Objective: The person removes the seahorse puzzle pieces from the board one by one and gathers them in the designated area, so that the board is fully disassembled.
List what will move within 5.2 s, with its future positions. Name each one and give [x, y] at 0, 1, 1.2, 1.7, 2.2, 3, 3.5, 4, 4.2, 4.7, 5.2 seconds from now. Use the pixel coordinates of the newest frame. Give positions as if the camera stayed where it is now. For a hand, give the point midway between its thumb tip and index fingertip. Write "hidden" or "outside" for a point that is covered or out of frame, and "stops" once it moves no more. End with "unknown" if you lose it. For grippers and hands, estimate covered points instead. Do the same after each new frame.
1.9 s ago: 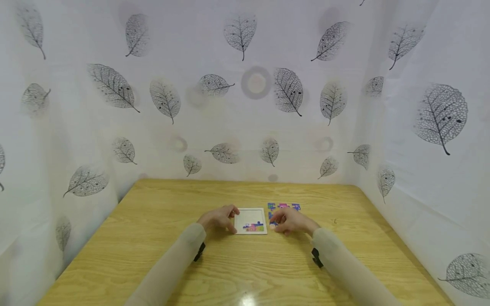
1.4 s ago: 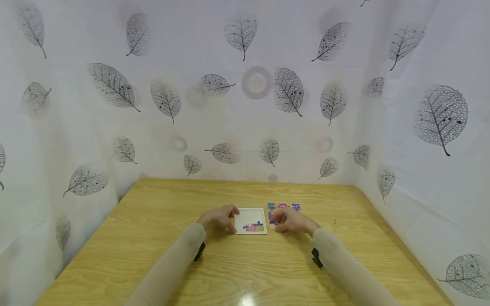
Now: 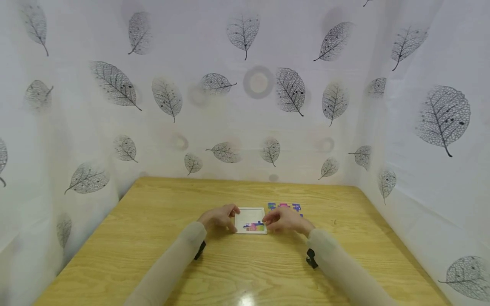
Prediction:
pink jigsaw piece: [251, 227] [251, 227] [251, 227] [248, 226] [249, 226] [250, 225] [249, 224] [250, 222] [250, 221] [257, 220] [266, 218]
right hand: [265, 226] [247, 227] [246, 229] [246, 229] [246, 229] [247, 228] [246, 227] [246, 224] [246, 223] [253, 219] [264, 217]

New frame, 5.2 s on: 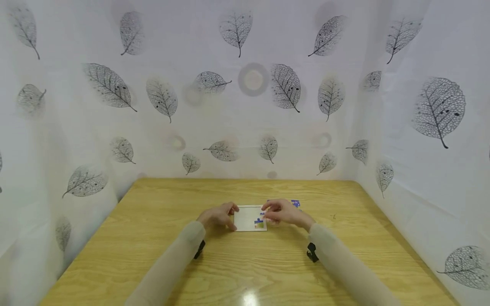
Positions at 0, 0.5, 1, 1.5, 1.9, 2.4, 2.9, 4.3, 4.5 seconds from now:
pink jigsaw piece: [265, 215] [274, 212] [282, 215] [287, 219] [286, 220] [286, 221] [285, 220] hidden hidden
right hand: [263, 214] [271, 212] [279, 217] [285, 220] [285, 222] [284, 223] [284, 222] [276, 223] [272, 222]

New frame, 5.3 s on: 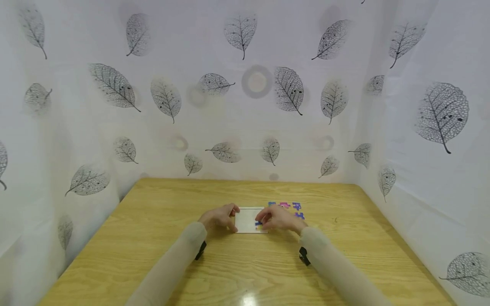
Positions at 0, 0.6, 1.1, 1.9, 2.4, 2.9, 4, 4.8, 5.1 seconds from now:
blue and yellow jigsaw piece: [259, 224] [259, 224] [259, 224] [260, 225] [260, 223] [260, 221] [275, 216] [292, 217] [295, 219]
right hand: [259, 225] [257, 228] [258, 228] [259, 227] [258, 226] [258, 222] [275, 214] [292, 218] [294, 220]

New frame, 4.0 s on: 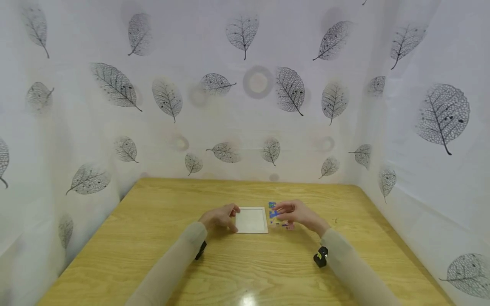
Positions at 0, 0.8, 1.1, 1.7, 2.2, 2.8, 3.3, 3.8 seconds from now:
blue and yellow jigsaw piece: [276, 216] [292, 218] [295, 220] [302, 224] stops
right hand: [276, 215] [292, 218] [294, 220] [302, 224] stops

